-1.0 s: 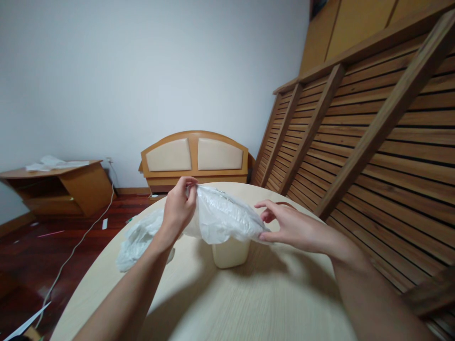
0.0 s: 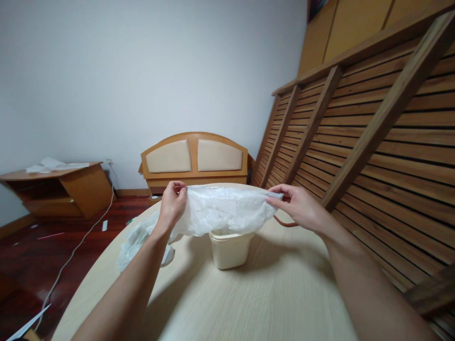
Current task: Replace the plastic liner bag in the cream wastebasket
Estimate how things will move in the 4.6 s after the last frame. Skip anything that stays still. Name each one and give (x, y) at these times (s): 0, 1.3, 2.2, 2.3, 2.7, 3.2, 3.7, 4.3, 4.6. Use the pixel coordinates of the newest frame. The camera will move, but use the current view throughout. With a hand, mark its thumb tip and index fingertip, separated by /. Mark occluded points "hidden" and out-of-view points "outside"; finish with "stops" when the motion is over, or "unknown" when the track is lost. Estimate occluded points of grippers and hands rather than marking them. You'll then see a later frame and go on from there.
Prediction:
white plastic liner bag: (223, 208) (237, 222) (240, 214) (241, 214) (244, 215) (260, 201) (261, 205) (259, 223) (260, 227)
cream wastebasket: (230, 248) (230, 248) (230, 248) (230, 248) (230, 248) (235, 246) (233, 244) (235, 243) (238, 242)
left hand: (186, 187)/(184, 186) (238, 221)/(241, 201) (235, 209)/(236, 205) (237, 214)/(240, 210) (244, 225)/(240, 198) (242, 228)/(238, 208) (245, 232)/(238, 211) (247, 235)/(248, 220) (250, 241)/(250, 215)
right hand: (263, 199)/(265, 197) (243, 215)/(238, 211) (250, 214)/(244, 195) (248, 217)/(243, 186) (257, 203)/(253, 200) (285, 179)/(289, 179) (297, 185)/(298, 180) (249, 227)/(246, 190) (256, 248)/(244, 197)

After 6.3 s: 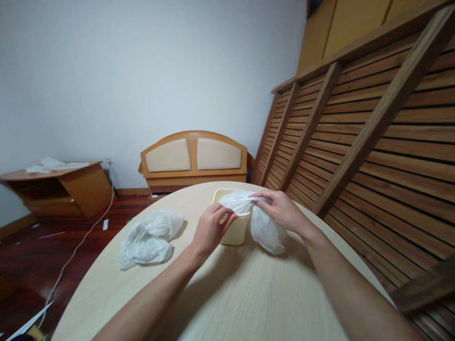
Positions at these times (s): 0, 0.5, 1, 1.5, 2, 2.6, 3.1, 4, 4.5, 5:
white plastic liner bag: (262, 222) (262, 197) (279, 215) (263, 244) (244, 229) (260, 252) (263, 250) (243, 253) (234, 248) (237, 248)
cream wastebasket: (233, 221) (229, 218) (222, 207) (221, 203) stops
left hand: (236, 215)/(234, 217) (232, 213)/(227, 214) (217, 205)/(219, 204) (247, 233)/(235, 194) (222, 242)/(231, 216) (229, 270)/(225, 234) (229, 286)/(229, 238) (228, 270)/(233, 248) (229, 265)/(227, 243) (225, 264)/(226, 264)
right hand: (253, 199)/(247, 198) (275, 177)/(271, 172) (278, 176)/(276, 170) (254, 209)/(243, 206) (249, 223)/(241, 223) (233, 275)/(229, 229) (236, 282)/(229, 247) (257, 252)/(245, 252) (264, 262)/(262, 243) (276, 229)/(271, 222)

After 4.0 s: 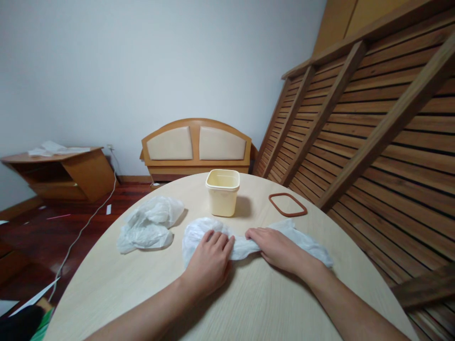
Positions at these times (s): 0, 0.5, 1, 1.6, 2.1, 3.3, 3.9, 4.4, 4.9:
white plastic liner bag: (245, 244) (236, 239) (239, 239) (242, 240) (241, 240) (247, 247) (247, 248) (251, 244) (250, 244)
left hand: (229, 261)/(236, 239) (231, 256)/(230, 233) (226, 254)/(228, 254) (230, 252)/(228, 239) (233, 256)/(229, 240) (235, 260)/(232, 239) (229, 252)/(226, 232) (219, 239)/(209, 214) (199, 223)/(196, 221)
right hand: (260, 244)/(247, 244) (267, 254)/(266, 235) (281, 222)/(277, 215) (274, 218)/(277, 196) (278, 213)/(275, 206) (287, 229)/(287, 217) (280, 222)/(284, 229) (299, 216)/(297, 220) (298, 220)/(300, 227)

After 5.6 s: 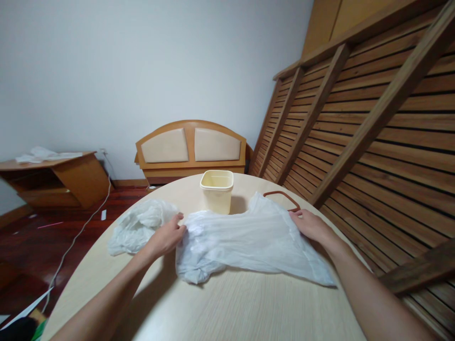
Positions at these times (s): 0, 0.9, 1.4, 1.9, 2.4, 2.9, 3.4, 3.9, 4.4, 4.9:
white plastic liner bag: (243, 242) (236, 242) (242, 243) (245, 254) (242, 250) (243, 253) (246, 269) (243, 278) (242, 274) (241, 273)
left hand: (185, 225)/(186, 219) (177, 217)/(177, 210) (218, 258)/(223, 239) (226, 275)/(225, 259) (220, 280)/(227, 254) (220, 248)/(222, 233) (226, 265)/(225, 250) (222, 274)/(225, 239) (219, 265)/(220, 240) (220, 263)/(220, 244)
right hand: (290, 215)/(292, 217) (285, 225)/(282, 216) (287, 222)/(281, 211) (277, 217)/(280, 223) (270, 216)/(273, 207) (271, 210)/(274, 214) (276, 219)/(267, 209) (261, 223)/(251, 216) (272, 225)/(276, 229) (270, 217)/(269, 207)

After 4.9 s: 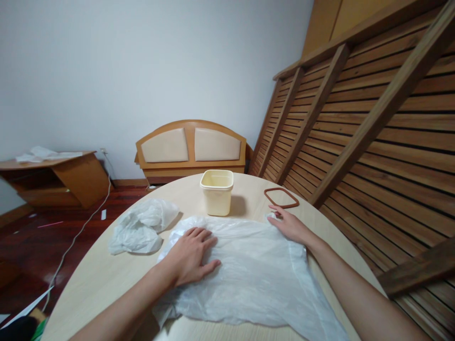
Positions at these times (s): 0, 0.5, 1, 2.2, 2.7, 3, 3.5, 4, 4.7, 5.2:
white plastic liner bag: (240, 272) (239, 269) (238, 267) (235, 257) (233, 249) (233, 246) (238, 252) (235, 256) (232, 259) (234, 256)
left hand: (219, 262)/(220, 243) (216, 262)/(218, 241) (215, 263)/(218, 240) (227, 274)/(228, 251) (239, 311)/(234, 291) (234, 283)/(227, 286) (230, 273)/(235, 254) (226, 282)/(226, 246) (221, 278)/(228, 256) (222, 278)/(232, 261)
right hand: (269, 217)/(268, 207) (280, 220)/(271, 220) (283, 218)/(282, 220) (276, 220)/(284, 228) (276, 226)/(273, 208) (277, 219)/(282, 214) (289, 227)/(281, 214) (248, 254)/(247, 232) (244, 297)/(227, 242) (243, 276)/(236, 242)

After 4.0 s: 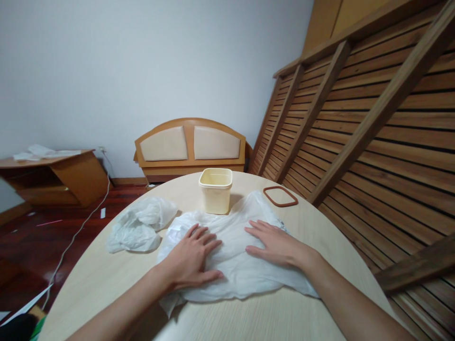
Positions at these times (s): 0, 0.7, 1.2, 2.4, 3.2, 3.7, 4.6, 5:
white plastic liner bag: (233, 254) (230, 257) (232, 253) (224, 254) (197, 251) (190, 255) (181, 254) (176, 253)
left hand: (224, 279)/(225, 244) (219, 276)/(227, 254) (220, 276)/(230, 259) (231, 279)/(231, 236) (215, 261)/(220, 262) (231, 275)/(234, 241) (226, 242)/(214, 260) (222, 232)/(214, 251)
right hand: (247, 251)/(245, 230) (241, 294)/(226, 240) (241, 273)/(234, 240) (260, 249)/(252, 248) (266, 241)/(254, 241) (255, 256)/(242, 253) (234, 261)/(242, 250) (236, 243)/(233, 236)

